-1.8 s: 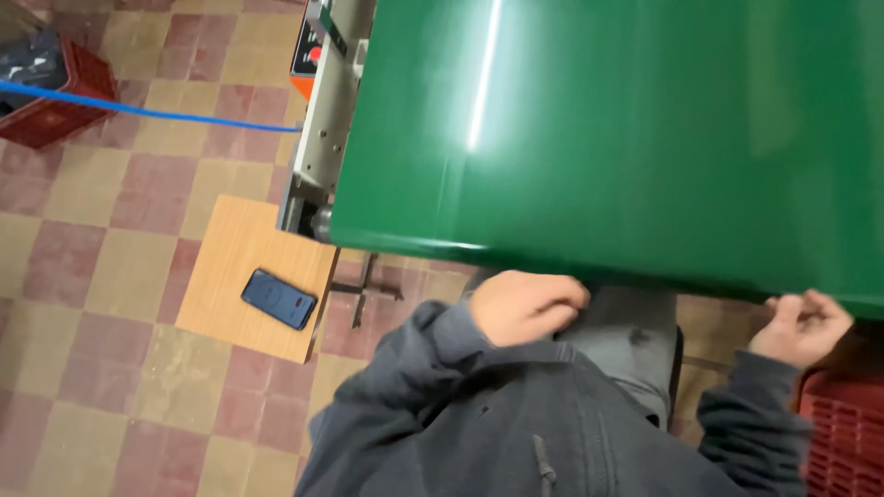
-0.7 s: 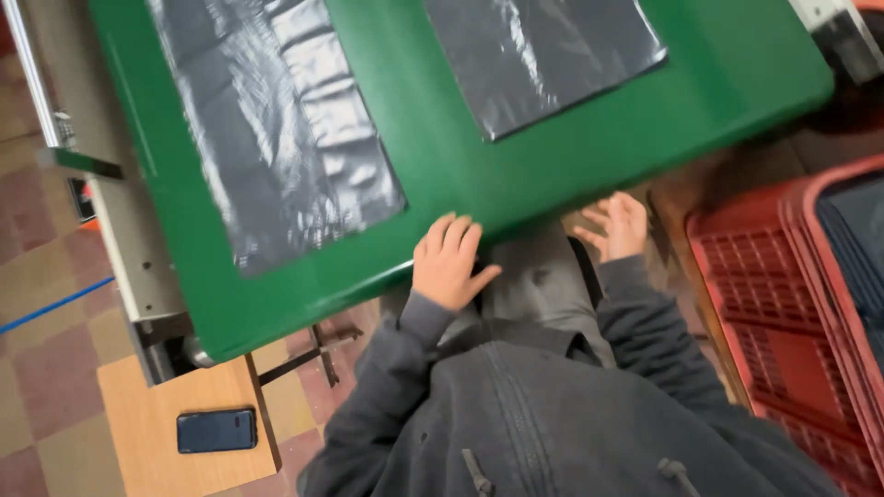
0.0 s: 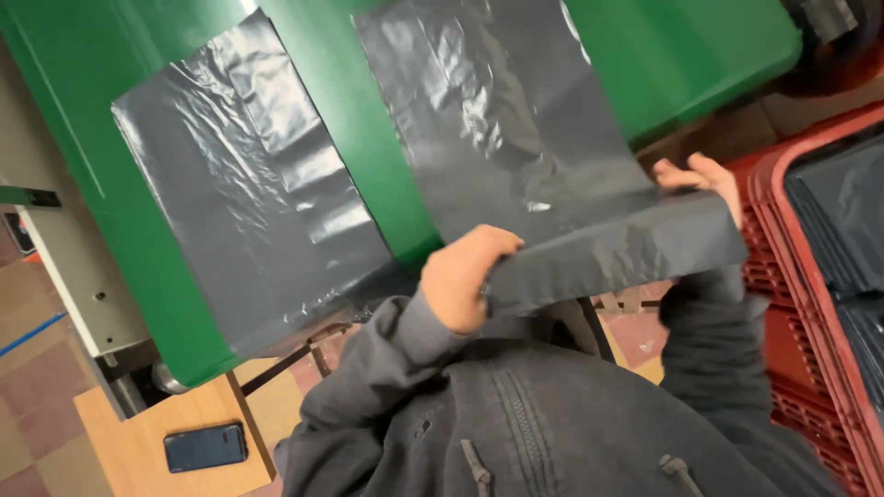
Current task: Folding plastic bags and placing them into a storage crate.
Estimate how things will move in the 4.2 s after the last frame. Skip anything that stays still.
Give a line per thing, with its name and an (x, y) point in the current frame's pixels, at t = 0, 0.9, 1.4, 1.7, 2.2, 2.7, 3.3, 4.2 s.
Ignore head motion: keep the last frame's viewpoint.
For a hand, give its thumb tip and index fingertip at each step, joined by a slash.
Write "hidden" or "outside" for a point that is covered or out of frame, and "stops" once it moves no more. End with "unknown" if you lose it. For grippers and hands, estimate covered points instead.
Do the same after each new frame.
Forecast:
dark gray plastic bag: (525, 166) (479, 93) (481, 86) (487, 113) (499, 104) (550, 100) (527, 117) (527, 117)
dark gray plastic bag: (256, 186) (256, 186) (256, 186) (256, 186) (256, 186) (256, 186) (256, 186) (272, 328)
left hand: (519, 264)/(526, 247) (385, 76)/(376, 76) (367, 74)/(423, 80) (363, 110)/(380, 119) (453, 175)/(449, 179) (511, 93)/(491, 109) (366, 236)/(367, 228) (256, 364)/(265, 376)
right hand: (663, 190)/(677, 158) (509, 11)/outside outside (583, 106)/(568, 102) (485, 189)/(464, 150) (582, 116)/(579, 113) (570, 213)/(571, 208) (408, 283)/(409, 279)

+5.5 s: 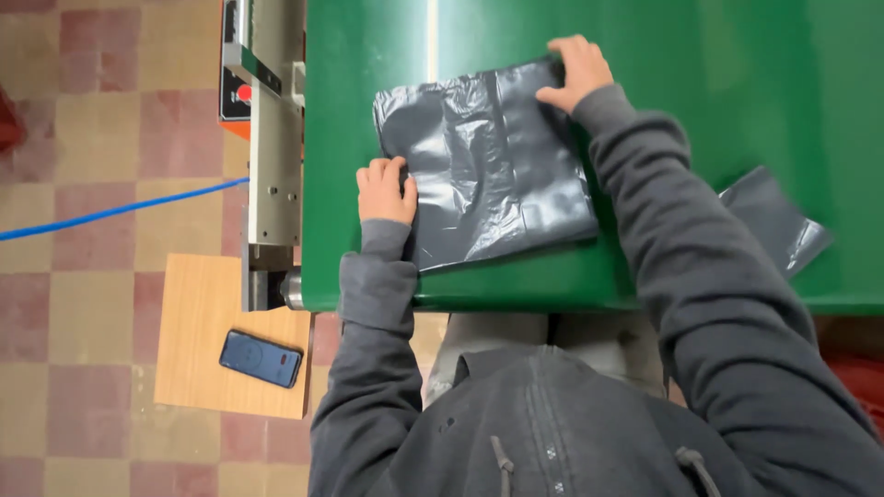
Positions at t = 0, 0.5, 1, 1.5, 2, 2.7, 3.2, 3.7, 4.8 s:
dark gray plastic bag: (483, 163) (498, 180) (482, 219) (509, 227) (515, 207) (737, 214) (710, 211) (732, 244) hidden
left hand: (410, 182)/(402, 162) (432, 148)/(469, 151) (424, 276)/(376, 227) (493, 290)/(470, 288) (472, 199)/(455, 203) (712, 199)/(695, 180) (690, 180)/(664, 171) (737, 234)/(745, 217) (758, 458)/(772, 439)
right hand: (544, 91)/(551, 46) (538, 105)/(540, 92) (577, 232)/(558, 229) (489, 303)/(476, 289) (546, 238)/(533, 226) (782, 222)/(828, 211) (761, 221)/(816, 201) (780, 248)/(849, 205) unknown

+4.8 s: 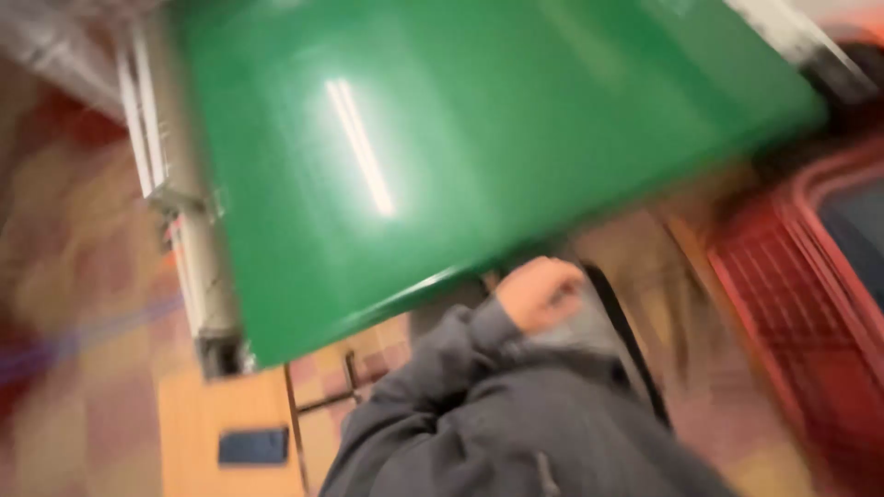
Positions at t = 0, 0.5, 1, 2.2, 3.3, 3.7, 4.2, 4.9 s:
dark gray plastic bag: hidden hidden hidden hidden outside outside (547, 172) (477, 135)
left hand: (575, 304)/(578, 283) (475, 334)/(471, 323) (430, 385)/(421, 392) (512, 350)/(508, 330) (387, 327)/(396, 325) (373, 322)/(371, 315) (455, 352)/(442, 314) (456, 226)/(461, 201)

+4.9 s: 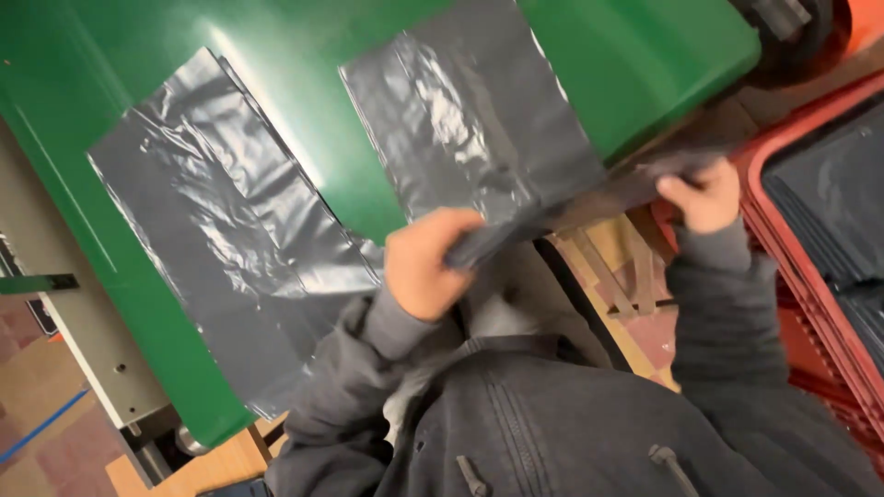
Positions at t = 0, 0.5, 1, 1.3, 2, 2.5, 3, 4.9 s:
dark gray plastic bag: (490, 145) (470, 110) (474, 96) (479, 90) (474, 87) (499, 105) (488, 129) (421, 227)
dark gray plastic bag: (235, 228) (235, 228) (235, 228) (235, 228) (235, 228) (235, 228) (235, 228) (314, 286)
left hand: (474, 248)/(481, 223) (375, 111)/(367, 103) (405, 87)/(373, 63) (422, 94)/(455, 96) (438, 175)/(407, 141) (487, 108)/(493, 132) (483, 144)/(461, 130) (210, 283)/(203, 289)
right hand: (658, 188)/(668, 167) (519, 37)/(523, 23) (502, 32)/outside (499, 16)/outside (553, 101)/(546, 100) (539, 175)/(520, 166) (564, 139)/(567, 121) (346, 319)/(317, 315)

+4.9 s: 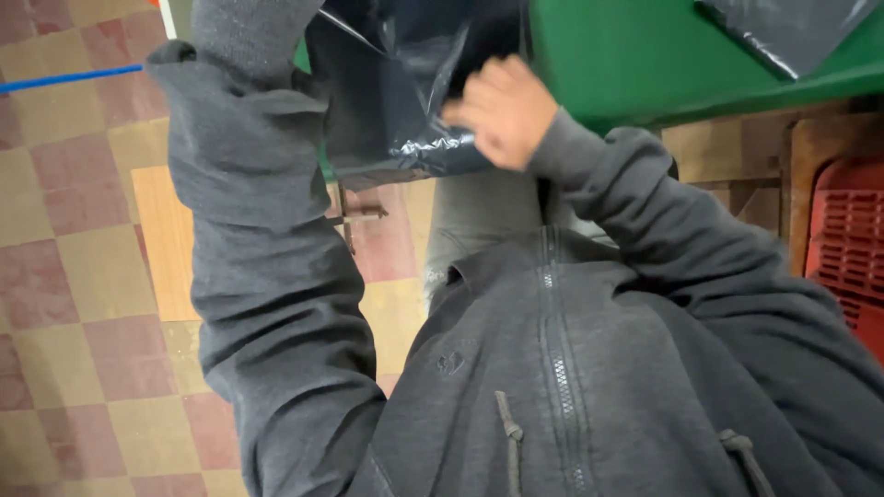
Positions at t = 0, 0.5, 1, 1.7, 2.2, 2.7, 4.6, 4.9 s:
dark gray plastic bag: (414, 83) (421, 74) (440, 87) (408, 70) (386, 27) (398, 52) outside outside
right hand: (483, 128)/(455, 105) (438, 193)/(455, 122) (398, 188)/(415, 190) (544, 145)/(542, 122) (503, 123)/(509, 130) (579, 144)/(591, 145) outside outside

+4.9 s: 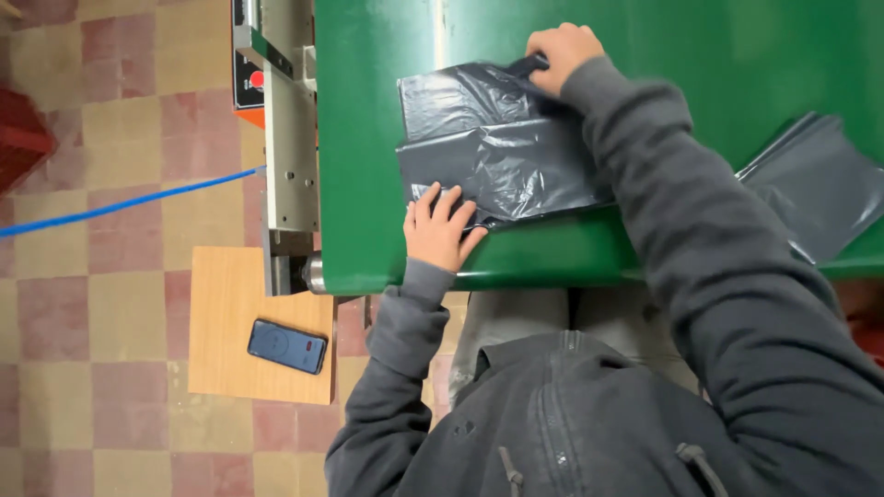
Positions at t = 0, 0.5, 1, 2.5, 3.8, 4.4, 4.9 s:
dark gray plastic bag: (497, 145) (500, 187) (556, 183) (839, 219) hidden hidden hidden
dark gray plastic bag: hidden hidden hidden hidden (752, 76) (749, 219) (745, 233)
dark gray plastic bag: hidden hidden hidden hidden (443, 58) (416, 207) (431, 219)
left hand: (483, 231)/(470, 204) (465, 236)/(457, 226) (476, 149)/(509, 191) (802, 194)/(771, 160) (421, 338)/(441, 332) (397, 356)/(398, 377) (704, 355)/(734, 350)
right hand: (538, 80)/(536, 63) (532, 235)/(530, 181) (568, 246)/(554, 240) outside (782, 331)/(745, 322) (778, 351)/(764, 333) (789, 398)/(803, 350)

